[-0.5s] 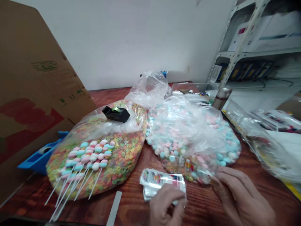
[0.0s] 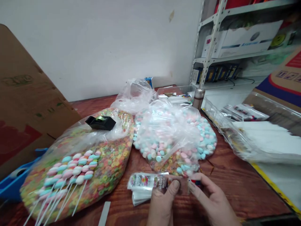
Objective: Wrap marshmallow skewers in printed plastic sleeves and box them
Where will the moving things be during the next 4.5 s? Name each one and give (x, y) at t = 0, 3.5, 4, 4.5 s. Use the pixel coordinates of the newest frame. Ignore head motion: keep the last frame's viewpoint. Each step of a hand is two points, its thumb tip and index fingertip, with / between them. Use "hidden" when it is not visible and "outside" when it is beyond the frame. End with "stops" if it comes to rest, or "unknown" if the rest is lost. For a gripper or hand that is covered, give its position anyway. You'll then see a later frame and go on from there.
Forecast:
printed clear plastic sleeve: (175, 185) (163, 187) (171, 187) (175, 190)
pastel marshmallow skewer: hidden (180, 164) (181, 154) (176, 156)
left hand: (176, 181)/(175, 178) (155, 181)/(154, 178) (162, 183)/(159, 183) (172, 187)/(166, 179)
right hand: (191, 184)/(188, 183) (190, 193)/(194, 204) (184, 191)/(185, 193) (186, 190)/(184, 197)

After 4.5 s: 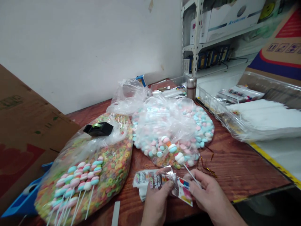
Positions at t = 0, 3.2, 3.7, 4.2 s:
printed clear plastic sleeve: (171, 183) (160, 170) (164, 168) (170, 171)
pastel marshmallow skewer: (173, 149) hidden hidden (172, 172)
left hand: (172, 179)/(167, 173) (159, 160)/(162, 163) (161, 161)/(168, 164) (168, 160)/(171, 161)

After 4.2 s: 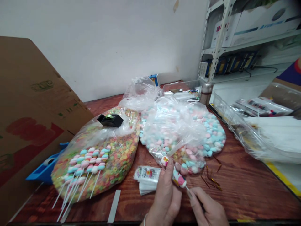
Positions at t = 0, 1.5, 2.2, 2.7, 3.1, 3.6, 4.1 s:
printed clear plastic sleeve: (174, 172) (181, 166) (172, 164) (175, 159) (177, 158) (190, 160) (200, 169)
pastel marshmallow skewer: (175, 173) (180, 163) (172, 163) (175, 159) (177, 158) (190, 160) (201, 168)
gold twist tie: hidden hidden (215, 177) (217, 174) (217, 169) (222, 169) (189, 175)
left hand: (173, 161)/(176, 162) (190, 181)/(197, 179) (178, 173)/(178, 174) (179, 171)/(178, 172) (179, 170)/(179, 174) (184, 171)/(187, 172) (186, 178)/(191, 171)
right hand: (189, 196)/(186, 202) (194, 182)/(188, 187) (218, 179)/(215, 179) (223, 177)/(220, 182) (224, 176)/(220, 181) (228, 182)/(224, 188) (195, 181)/(196, 193)

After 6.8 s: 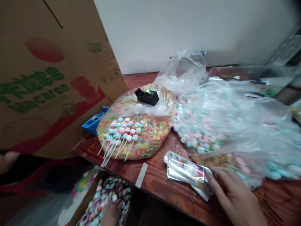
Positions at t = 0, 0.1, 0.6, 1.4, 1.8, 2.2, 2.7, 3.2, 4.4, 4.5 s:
printed clear plastic sleeve: (188, 167) (187, 166) (193, 168) (192, 168) (204, 170) (253, 176) (235, 183) (224, 185) (159, 167) (132, 166)
right hand: (209, 180)/(207, 170) (204, 175)/(204, 165) (199, 167)/(199, 166) (198, 168)/(197, 169) (224, 172)/(219, 174) (298, 210)/(288, 199) (247, 195)/(233, 182) (255, 202)/(239, 216) unknown

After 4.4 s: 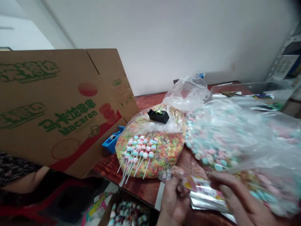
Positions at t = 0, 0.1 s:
printed clear plastic sleeve: (181, 180) (156, 180)
left hand: (179, 172)/(178, 177) (156, 173)/(155, 178)

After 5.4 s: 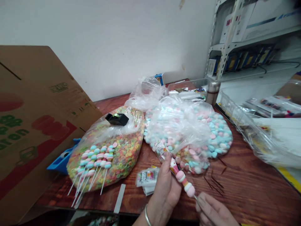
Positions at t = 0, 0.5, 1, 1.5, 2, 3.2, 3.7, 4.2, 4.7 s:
printed clear plastic sleeve: (169, 161) (171, 161) (173, 161) (174, 160) (172, 161) (174, 160) stops
left hand: (170, 153)/(174, 156) (168, 151)/(174, 156) (170, 151)/(177, 158) (174, 154)/(176, 155) (175, 155)/(177, 158) (167, 154)/(177, 153) (173, 151)/(178, 155) (174, 153)/(179, 158) (176, 153)/(180, 159)

